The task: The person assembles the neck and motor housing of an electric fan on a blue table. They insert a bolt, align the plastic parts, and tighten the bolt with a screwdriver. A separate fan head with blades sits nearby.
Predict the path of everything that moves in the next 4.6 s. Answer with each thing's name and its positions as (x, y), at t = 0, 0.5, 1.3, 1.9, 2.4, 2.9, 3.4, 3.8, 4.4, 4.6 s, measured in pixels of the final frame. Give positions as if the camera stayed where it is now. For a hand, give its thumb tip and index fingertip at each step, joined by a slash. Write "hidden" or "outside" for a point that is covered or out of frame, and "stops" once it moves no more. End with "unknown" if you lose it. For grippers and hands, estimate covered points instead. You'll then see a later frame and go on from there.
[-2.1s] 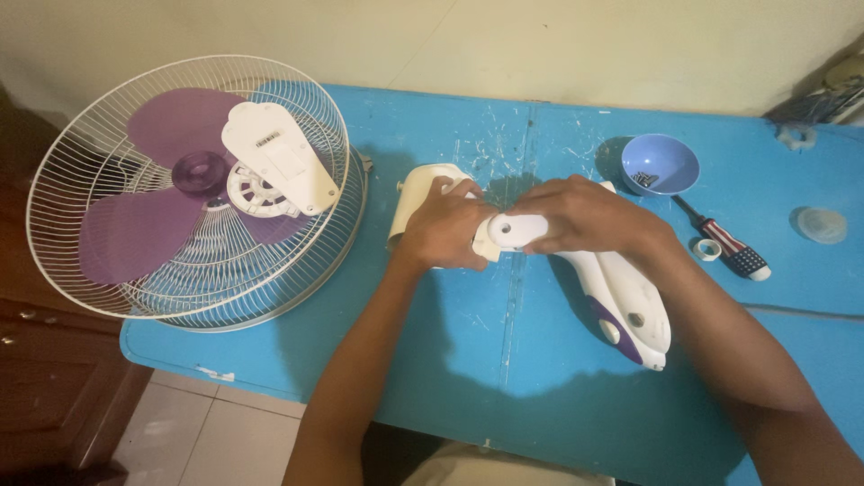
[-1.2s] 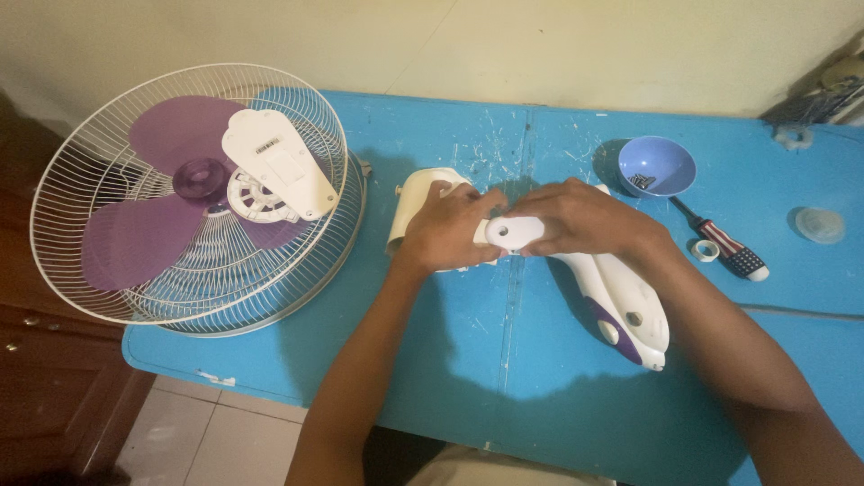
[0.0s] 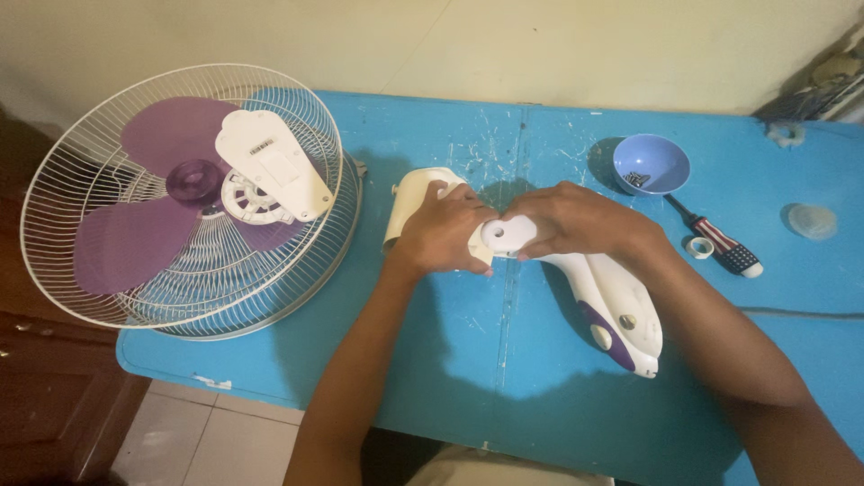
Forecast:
white and purple fan neck: (601, 283) (571, 258) stops
white fan motor housing: (413, 203) (420, 203) (417, 229) stops
metal bolt: hidden hidden hidden hidden (600, 129) (473, 119) (475, 133) (477, 131) (467, 130) (467, 129)
left hand: (484, 281)/(494, 226) (485, 281)/(496, 225) (486, 276)/(497, 219) (486, 274)/(494, 221) (515, 173)/(520, 133) (478, 127)/(478, 113) (484, 139)/(477, 125) (489, 142)/(485, 122) (478, 138)/(478, 118) (479, 137)/(476, 115)
right hand: (521, 262)/(505, 224) (544, 212)/(535, 185) (649, 183)/(636, 172) (646, 169)/(641, 163) (614, 140)/(606, 106) (478, 132)/(477, 115) (486, 127)/(490, 129) (498, 124)/(500, 137) (493, 129)/(494, 122) (499, 124)/(497, 109)

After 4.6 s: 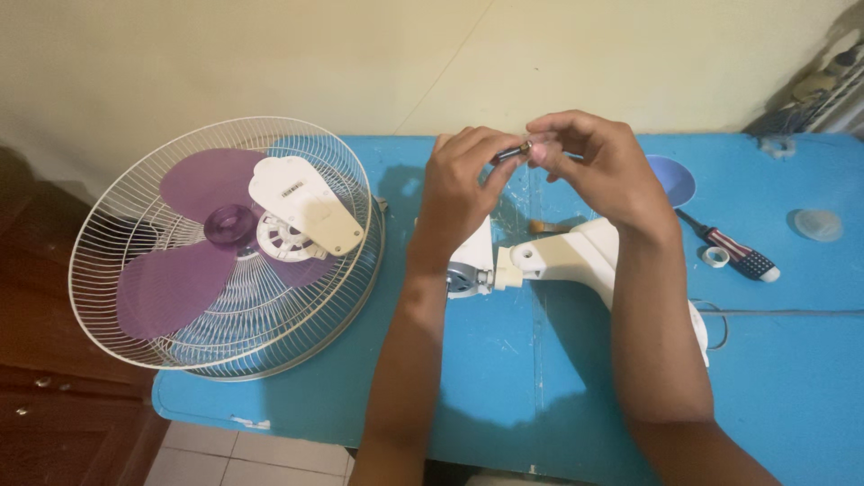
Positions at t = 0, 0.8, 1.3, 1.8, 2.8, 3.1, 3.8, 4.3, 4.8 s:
left hand: (524, 159)/(521, 140) (522, 163)/(520, 148) (523, 168)/(523, 150) (521, 169)/(520, 152) (520, 171)/(519, 159) stops
right hand: (537, 148)/(532, 136) (534, 144)/(530, 147) (530, 146)/(528, 145) (531, 152)/(529, 140) (530, 165)/(528, 148) (528, 168)/(527, 146) (528, 171)/(527, 149) (529, 163)/(525, 152) (524, 157)/(523, 158)

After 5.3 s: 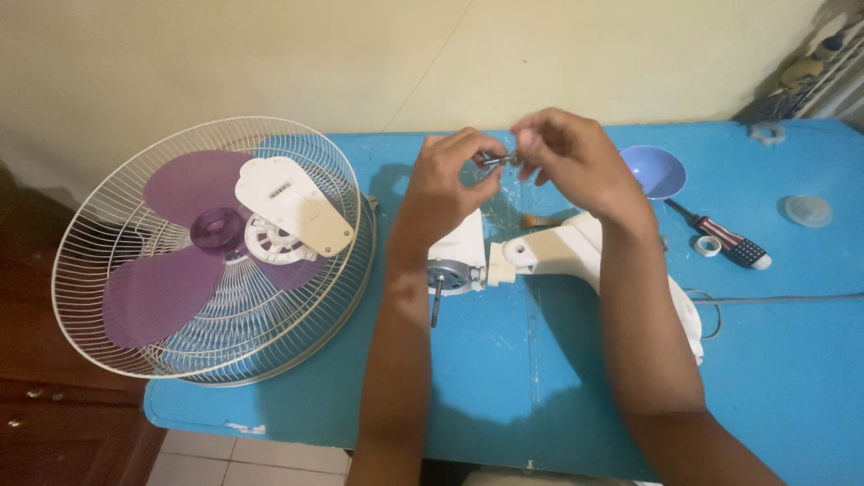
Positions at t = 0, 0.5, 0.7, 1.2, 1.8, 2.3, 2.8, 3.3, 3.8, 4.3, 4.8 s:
metal bolt: (495, 161) (495, 163) (499, 160) (500, 160) (500, 159) (509, 150) (505, 153) (502, 156) (509, 151) (492, 156) (503, 151)
left hand: (506, 170)/(501, 156) (509, 169)/(501, 158) (505, 168)/(502, 154) (510, 169)/(505, 157) (511, 165)/(506, 151) (506, 155)/(503, 156) (516, 170)/(510, 139) (516, 162)/(510, 148) (505, 155)/(503, 147) (504, 162)/(501, 146) (495, 146)/(496, 163)
right hand: (520, 142)/(514, 140) (517, 159)/(516, 147) (519, 165)/(516, 135) (519, 148)/(515, 150) (516, 140)/(512, 155) (519, 155)/(513, 139) (520, 148)/(516, 135) (518, 141)/(519, 156) (513, 159)/(511, 143) (514, 152)/(506, 143) (508, 160)/(506, 140)

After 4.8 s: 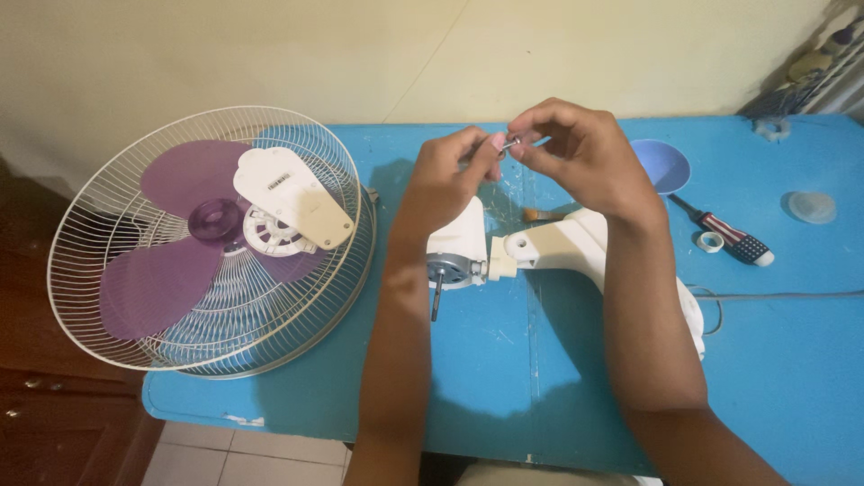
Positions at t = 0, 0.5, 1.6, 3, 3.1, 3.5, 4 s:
left hand: (501, 139)/(502, 156) (512, 156)/(506, 137) (509, 145)/(502, 135) (489, 124)/(498, 146) (494, 129)/(497, 128) (506, 136)/(507, 129) (520, 153)/(513, 131)
right hand: (513, 154)/(512, 133) (514, 132)/(507, 150) (514, 138)/(509, 135) (506, 139)/(501, 126) (506, 136)/(503, 125) (514, 132)/(511, 120) (516, 130)/(511, 120)

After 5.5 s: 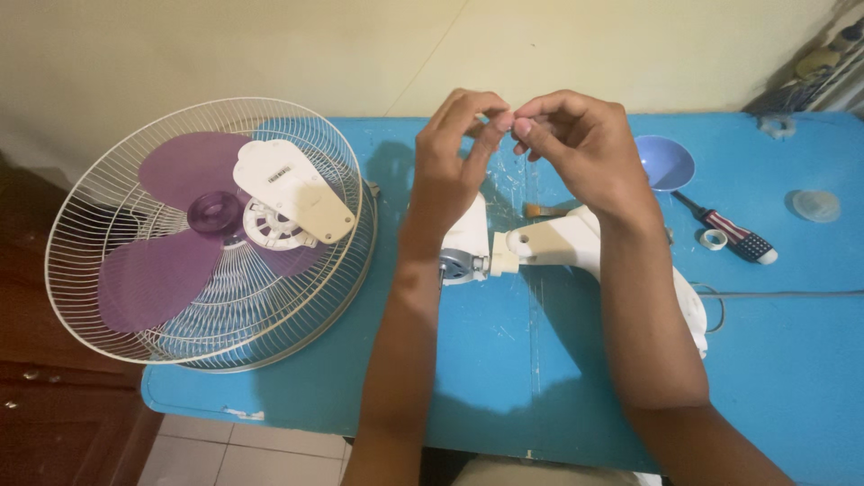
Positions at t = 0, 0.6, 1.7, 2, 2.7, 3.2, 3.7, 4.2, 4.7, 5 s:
left hand: (510, 119)/(505, 118) (515, 127)/(511, 123) (498, 117)/(491, 140) (520, 131)/(514, 125) (500, 120)/(499, 125) (517, 131)/(512, 125) (504, 127)/(505, 125) (506, 129)/(498, 127) (497, 137)/(514, 119) (501, 126)/(491, 140)
right hand: (519, 126)/(516, 117) (523, 123)/(520, 116) (512, 137)/(510, 126) (517, 135)/(513, 126) (515, 132)/(513, 125) (519, 131)/(517, 122) (520, 130)/(518, 121) (512, 142)/(508, 134) (522, 132)/(518, 123) (516, 140)/(511, 133)

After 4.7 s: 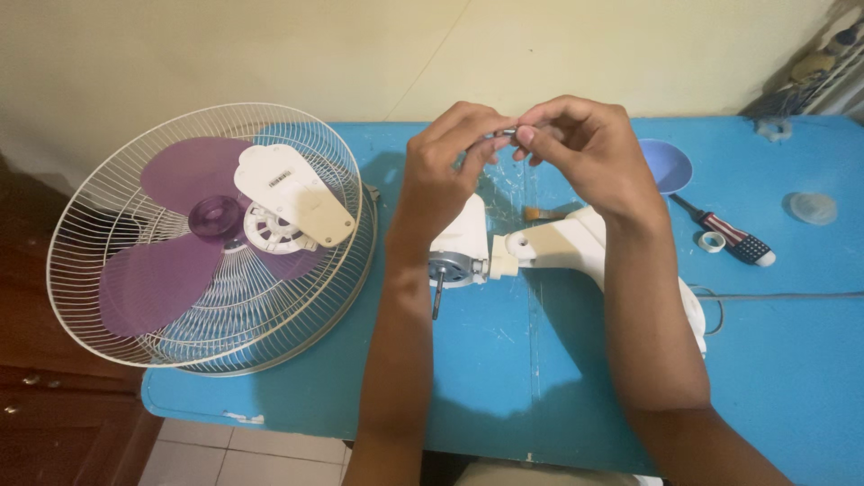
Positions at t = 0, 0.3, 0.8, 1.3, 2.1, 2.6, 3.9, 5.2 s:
white and purple fan neck: (589, 244) (589, 244) (589, 244) (589, 244) (589, 244) (589, 244) (606, 241) (594, 213)
white fan motor housing: (460, 236) (460, 236) (460, 236) (460, 236) (460, 236) (457, 214) (437, 207) (435, 216)
metal bolt: (509, 132) (510, 135) (506, 137) (518, 213) (529, 220) (527, 234) (519, 231) (519, 237)
small metal nut: hidden (502, 137) hidden hidden (533, 290) (525, 294) stops
left hand: (497, 139)/(514, 120) (500, 128)/(492, 141) (494, 123)/(485, 139) (498, 203)/(492, 190) (535, 305)/(535, 297) (528, 280)/(512, 246) (501, 268)/(512, 207) (509, 268)/(512, 212)
right hand: (522, 134)/(518, 125) (516, 142)/(511, 135) (521, 141)/(517, 134) (527, 212)/(525, 207) (541, 217)/(532, 203) (531, 225)/(525, 215) (589, 217)/(613, 223) (574, 206)/(608, 180)

